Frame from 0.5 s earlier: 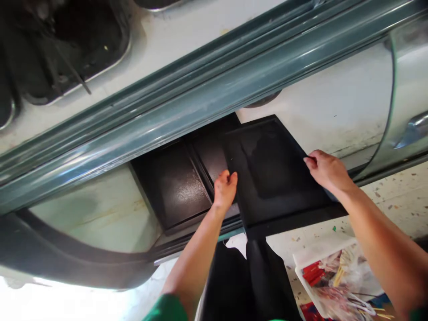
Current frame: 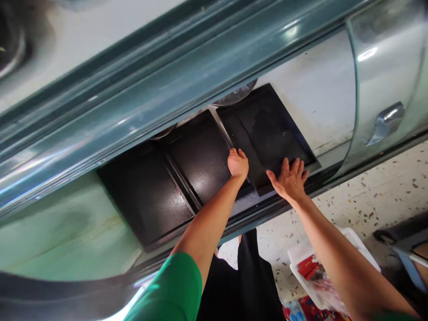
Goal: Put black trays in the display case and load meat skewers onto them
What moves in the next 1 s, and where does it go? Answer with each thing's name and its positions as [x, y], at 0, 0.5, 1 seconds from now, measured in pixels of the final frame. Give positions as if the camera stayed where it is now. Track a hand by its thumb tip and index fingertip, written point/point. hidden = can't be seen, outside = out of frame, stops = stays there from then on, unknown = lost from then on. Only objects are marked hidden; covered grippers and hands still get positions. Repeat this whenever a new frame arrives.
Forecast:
black tray: [202, 160] [204, 161] [221, 166]
right hand: [267, 170]/[286, 160] [257, 175]/[274, 157] [190, 194]/[199, 190]

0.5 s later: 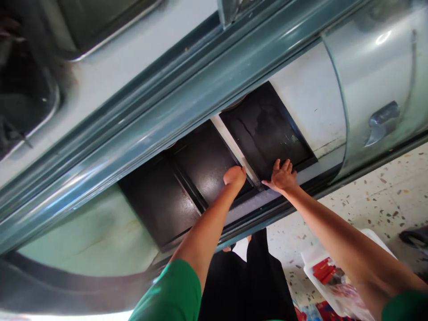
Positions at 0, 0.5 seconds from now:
black tray: [211, 165] [227, 169]
left hand: [245, 166]/[242, 173] [172, 219]/[165, 218]
right hand: [261, 178]/[278, 158] [198, 198]/[207, 194]

